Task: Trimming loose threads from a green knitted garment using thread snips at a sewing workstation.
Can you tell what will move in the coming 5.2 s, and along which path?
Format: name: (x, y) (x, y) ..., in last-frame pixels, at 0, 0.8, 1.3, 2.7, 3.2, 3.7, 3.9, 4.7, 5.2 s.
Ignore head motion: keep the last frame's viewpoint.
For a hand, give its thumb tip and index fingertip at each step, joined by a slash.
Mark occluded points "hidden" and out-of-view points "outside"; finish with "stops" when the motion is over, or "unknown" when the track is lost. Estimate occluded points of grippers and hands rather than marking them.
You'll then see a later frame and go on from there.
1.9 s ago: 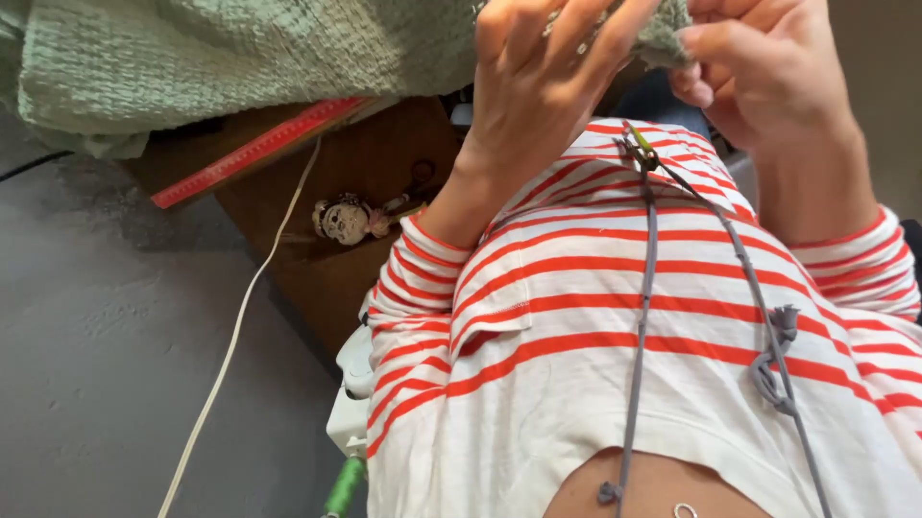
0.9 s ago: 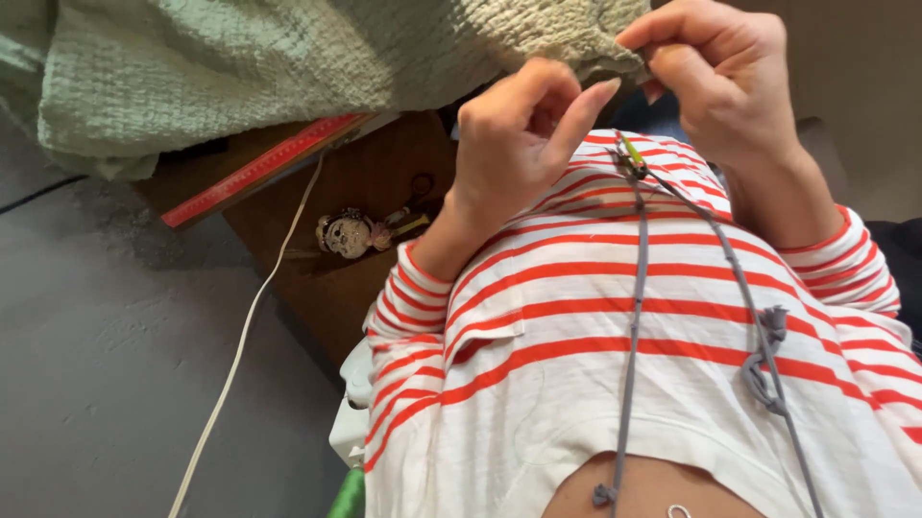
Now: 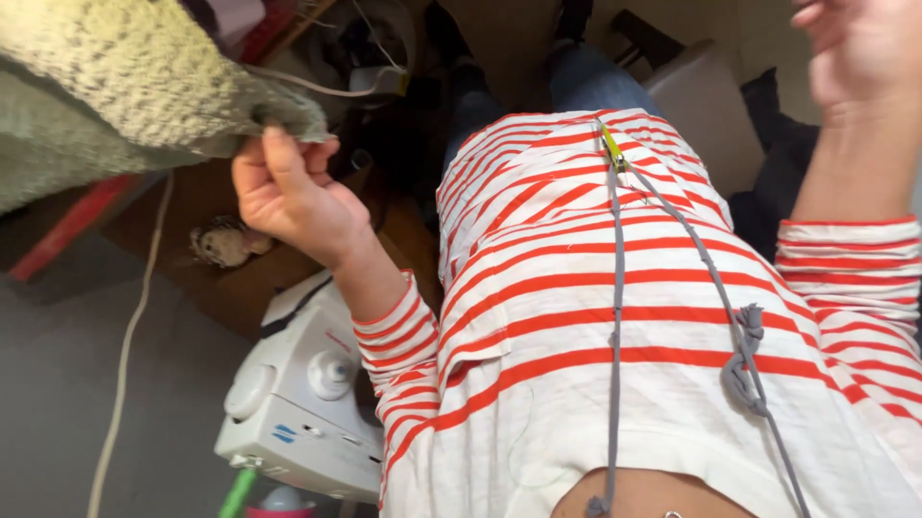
green knitted garment: (108, 94) (398, 122) (387, 122) (393, 119) (389, 120) (390, 119) (382, 114) (121, 111) (267, 101)
yellow-handled thread snips: (609, 144) (609, 89) (525, 88) (519, 87) (520, 94) (513, 91) (509, 90) (500, 78) (492, 8)
left hand: (274, 133)/(275, 133) (432, 131)/(401, 133) (440, 142)/(433, 138) (446, 150)/(437, 147) (441, 153)/(435, 151) (442, 153)/(439, 149) (441, 154)/(438, 151) (426, 154)/(409, 147) (420, 155)/(427, 144)
right hand: outside (567, 127)/(518, 60) (471, 79)/(514, 128) (471, 90)/(528, 126) (471, 97)/(533, 132) (460, 95)/(529, 128) (461, 97)/(526, 130) (461, 92)/(520, 131) (443, 95)/(475, 100)

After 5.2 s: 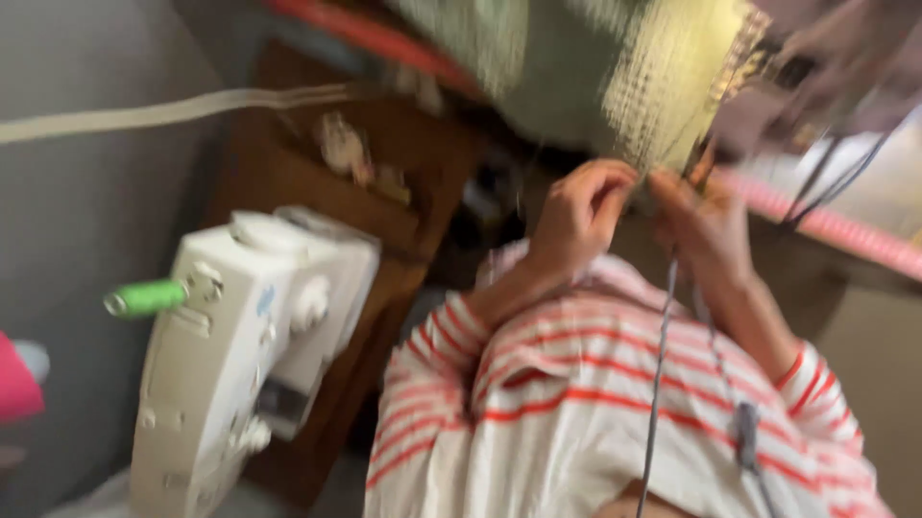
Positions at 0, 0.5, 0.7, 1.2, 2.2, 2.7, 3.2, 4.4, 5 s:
green knitted garment: (591, 65) (652, 161) (652, 162) (652, 171) (626, 163) (614, 154) (613, 155) (607, 154) (605, 152)
yellow-handled thread snips: (700, 173) (695, 194) (691, 198) (687, 203) (644, 216) (642, 216) (638, 215) (635, 222) (632, 215)
left hand: (624, 184)/(633, 185) (647, 179)/(639, 183) (647, 184)/(632, 189) (636, 194)/(632, 195) (621, 200)/(621, 199) (618, 202)/(620, 201) (619, 202)/(620, 205) (615, 208)/(617, 210) (614, 209)/(616, 211)
right hand: (659, 175)/(674, 196) (651, 188)/(669, 214) (648, 192)/(674, 220) (647, 197)/(673, 226) (659, 204)/(636, 253) (656, 205)/(634, 254) (645, 205)/(639, 258) (647, 212)/(635, 260) (640, 205)/(634, 256)

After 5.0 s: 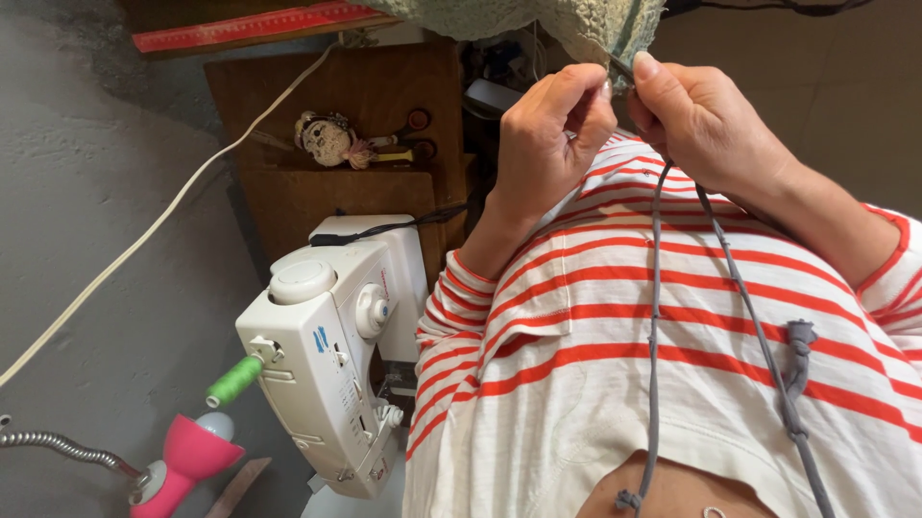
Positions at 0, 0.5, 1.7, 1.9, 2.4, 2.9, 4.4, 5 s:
green knitted garment: (555, 17) (552, 16) (514, 9) (505, 7) (505, 7) (498, 8) (477, 4) (477, 4)
yellow-handled thread snips: (634, 78) (637, 83) (635, 88) (648, 94) (635, 87) stops
left hand: (601, 89)/(604, 91) (603, 93)/(608, 95) (606, 101)/(609, 109) (602, 102)/(605, 111) (604, 104)/(604, 113) (601, 111)/(603, 116) (604, 118)/(603, 124) (603, 118)/(605, 123)
right hand: (640, 59)/(658, 130) (647, 65)/(651, 135) (645, 71)/(664, 145) (657, 74)/(667, 147) (643, 69)/(666, 142) (645, 75)/(666, 149) (640, 71)/(667, 144) (645, 71)/(674, 143)

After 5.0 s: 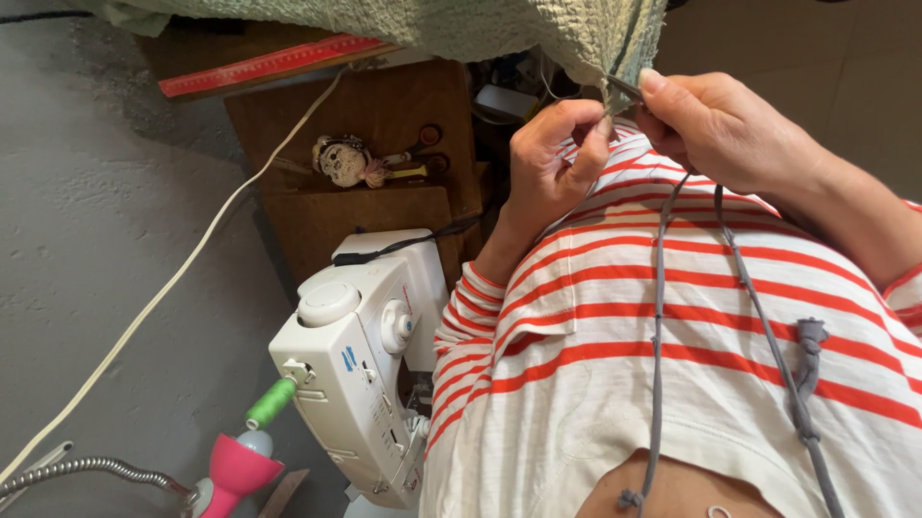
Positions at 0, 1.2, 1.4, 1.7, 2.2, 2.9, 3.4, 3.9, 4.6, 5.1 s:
green knitted garment: (468, 24) (449, 22) (452, 18) outside outside outside outside outside outside outside
yellow-handled thread snips: (637, 95) (710, 69) (698, 46) (756, 40) (773, 20) (743, 6) (756, 22) (775, 34) (776, 63) (791, 31)
left hand: (602, 125)/(604, 129) (598, 125)/(601, 130) (611, 112)/(615, 115) (653, 54)/(653, 16) (632, 39)/(645, 5) (636, 16)/outside (643, 74)/outside (650, 29)/(658, 14) (621, 56)/(636, 4) (604, 19)/(623, 23)
right hand: (642, 74)/(677, 143) (661, 65)/(689, 96) (636, 64)/(666, 66) (681, 54)/(702, 75) (708, 19)/(727, 22) (669, 17)/outside (666, 37)/(693, 19) (663, 22)/(696, 38) (664, 46)/(719, 60) (687, 42)/(730, 45)

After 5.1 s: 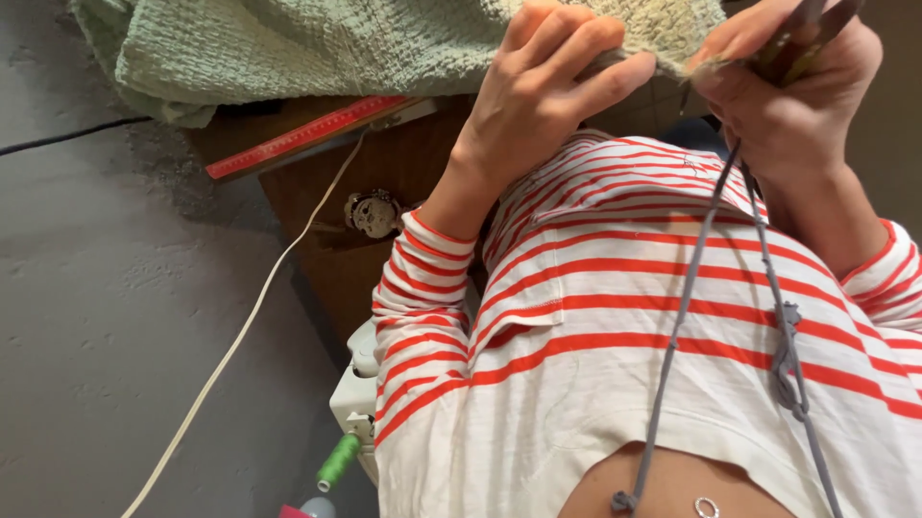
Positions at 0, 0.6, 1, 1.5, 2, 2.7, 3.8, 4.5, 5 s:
green knitted garment: (367, 46) (350, 57) (349, 54) (341, 48) (339, 41) (348, 43) (350, 56) (351, 58) (324, 64)
yellow-handled thread snips: (795, 40) (819, 24) (811, 23) (809, 9) (813, 6) (813, 36) (699, 91) (729, 69) (737, 67)
left hand: (626, 61)/(643, 60) (646, 65)/(623, 54) (616, 56)/(608, 57) (577, 39)/(612, 31) (629, 29)/(635, 17) (629, 71)/(638, 76) (640, 94)/(640, 97) (636, 75)/(636, 77) (640, 79)/(632, 72)
right hand: (699, 65)/(740, 61) (729, 50)/(761, 49) (725, 47)/(762, 50) outside/(758, 25) outside/(762, 10) (706, 45)/(764, 60) (645, 94)/(672, 73) (678, 62)/(698, 87) unknown

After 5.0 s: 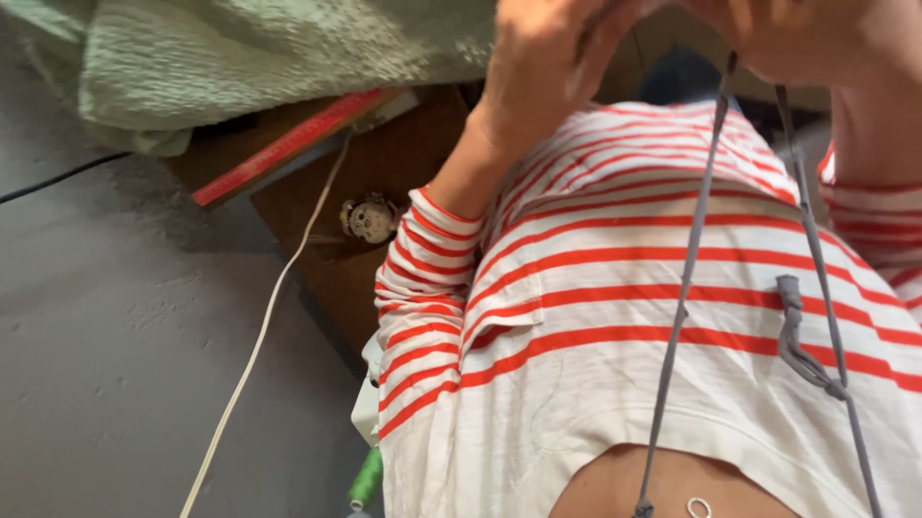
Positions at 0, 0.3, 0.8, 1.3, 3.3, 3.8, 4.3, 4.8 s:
green knitted garment: (288, 46) (317, 28) (342, 7) outside outside outside outside outside
yellow-handled thread snips: outside outside outside outside hidden hidden (737, 41) (737, 41)
left hand: (635, 11)/(625, 6) (631, 19)/(636, 17) (632, 27)/(647, 23) (642, 9)/outside outside outside outside outside

